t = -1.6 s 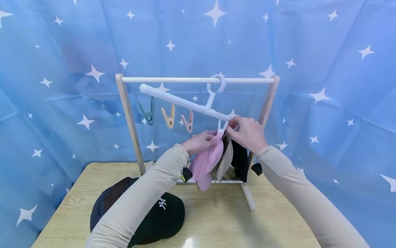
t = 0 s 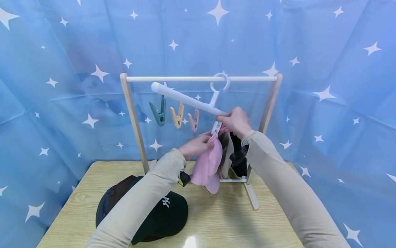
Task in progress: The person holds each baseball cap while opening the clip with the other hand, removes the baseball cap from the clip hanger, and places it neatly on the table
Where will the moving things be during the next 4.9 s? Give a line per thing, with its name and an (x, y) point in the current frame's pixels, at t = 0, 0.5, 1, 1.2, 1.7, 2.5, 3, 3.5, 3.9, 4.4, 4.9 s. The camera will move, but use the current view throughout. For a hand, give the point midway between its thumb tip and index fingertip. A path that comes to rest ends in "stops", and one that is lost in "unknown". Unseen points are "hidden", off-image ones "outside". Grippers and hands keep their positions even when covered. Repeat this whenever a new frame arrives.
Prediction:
pink baseball cap: (207, 164) (200, 165) (198, 174) (194, 173) (184, 180) (168, 199) (163, 202) (169, 202) (165, 204) (172, 204) (166, 205)
left hand: (221, 140) (214, 143) (206, 151) (202, 155) (188, 163) (166, 179) (150, 191) (161, 189) (149, 200) (163, 191) (148, 204)

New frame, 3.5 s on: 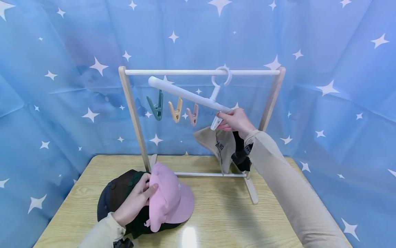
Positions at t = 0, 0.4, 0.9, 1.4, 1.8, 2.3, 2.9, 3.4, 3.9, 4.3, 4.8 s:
pink baseball cap: (169, 198) (166, 200) (172, 200) (167, 201) (168, 202) (168, 203) (172, 206) (180, 209) stops
beige baseball cap: (219, 146) (219, 146) (219, 146) (219, 146) (219, 146) (219, 146) (219, 146) (219, 146) (219, 146) (219, 146) (222, 154)
white clip hanger with colored clips: (210, 104) (210, 104) (210, 104) (210, 104) (208, 103) (204, 102) (197, 104) stops
left hand: (161, 184) (150, 195) (164, 186) (149, 199) (151, 199) (148, 201) (148, 198) (164, 186) (187, 175) (210, 164) (232, 149)
right hand: (222, 117) (223, 116) (222, 117) (222, 117) (234, 120) (240, 120) (248, 114) (255, 112) (259, 112) (258, 115) (256, 120)

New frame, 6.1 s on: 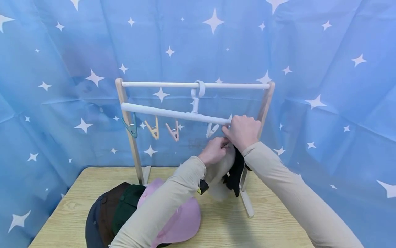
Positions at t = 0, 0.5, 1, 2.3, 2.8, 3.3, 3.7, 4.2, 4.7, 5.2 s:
beige baseball cap: (220, 171) (217, 172) (215, 173) (204, 187) (192, 197) (177, 209) (175, 212) stops
white clip hanger with colored clips: (194, 116) (198, 118) (200, 118) (204, 115) (201, 115) (201, 115) (200, 115) (201, 118) (198, 115) (198, 113)
left hand: (236, 145) (231, 151) (229, 151) (212, 164) (194, 172) (174, 189) (160, 203) (156, 205) stops
right hand: (236, 129) (233, 133) (229, 133) (226, 132) (225, 134) (225, 136) (226, 137) (229, 138) (237, 136) (236, 132)

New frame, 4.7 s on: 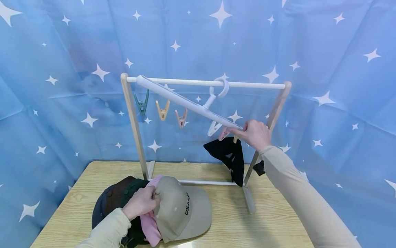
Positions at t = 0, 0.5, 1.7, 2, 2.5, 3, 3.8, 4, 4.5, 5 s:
beige baseball cap: (181, 209) (180, 210) (186, 219) stops
black baseball cap: (229, 157) (229, 157) (229, 157) (229, 157) (225, 174) (225, 182) (226, 185) (225, 182) (219, 195) (211, 197)
white clip hanger with colored clips: (204, 112) (203, 110) (202, 110) (199, 111) (193, 111) (192, 110) (194, 111) stops
left hand: (162, 201) (163, 200) (178, 182) (194, 175) (228, 162) (237, 161) (232, 163) (231, 161) (230, 169) (219, 170)
right hand: (243, 133) (241, 129) (260, 123) (259, 124) (251, 132) (245, 139) (242, 153) stops

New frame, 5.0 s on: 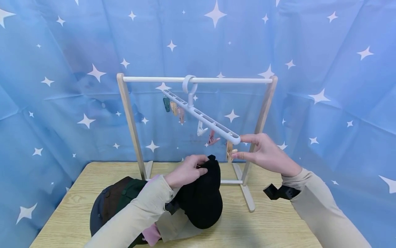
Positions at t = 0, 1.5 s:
black baseball cap: (202, 194) (191, 207)
left hand: (215, 168) (182, 188)
right hand: (235, 150) (248, 137)

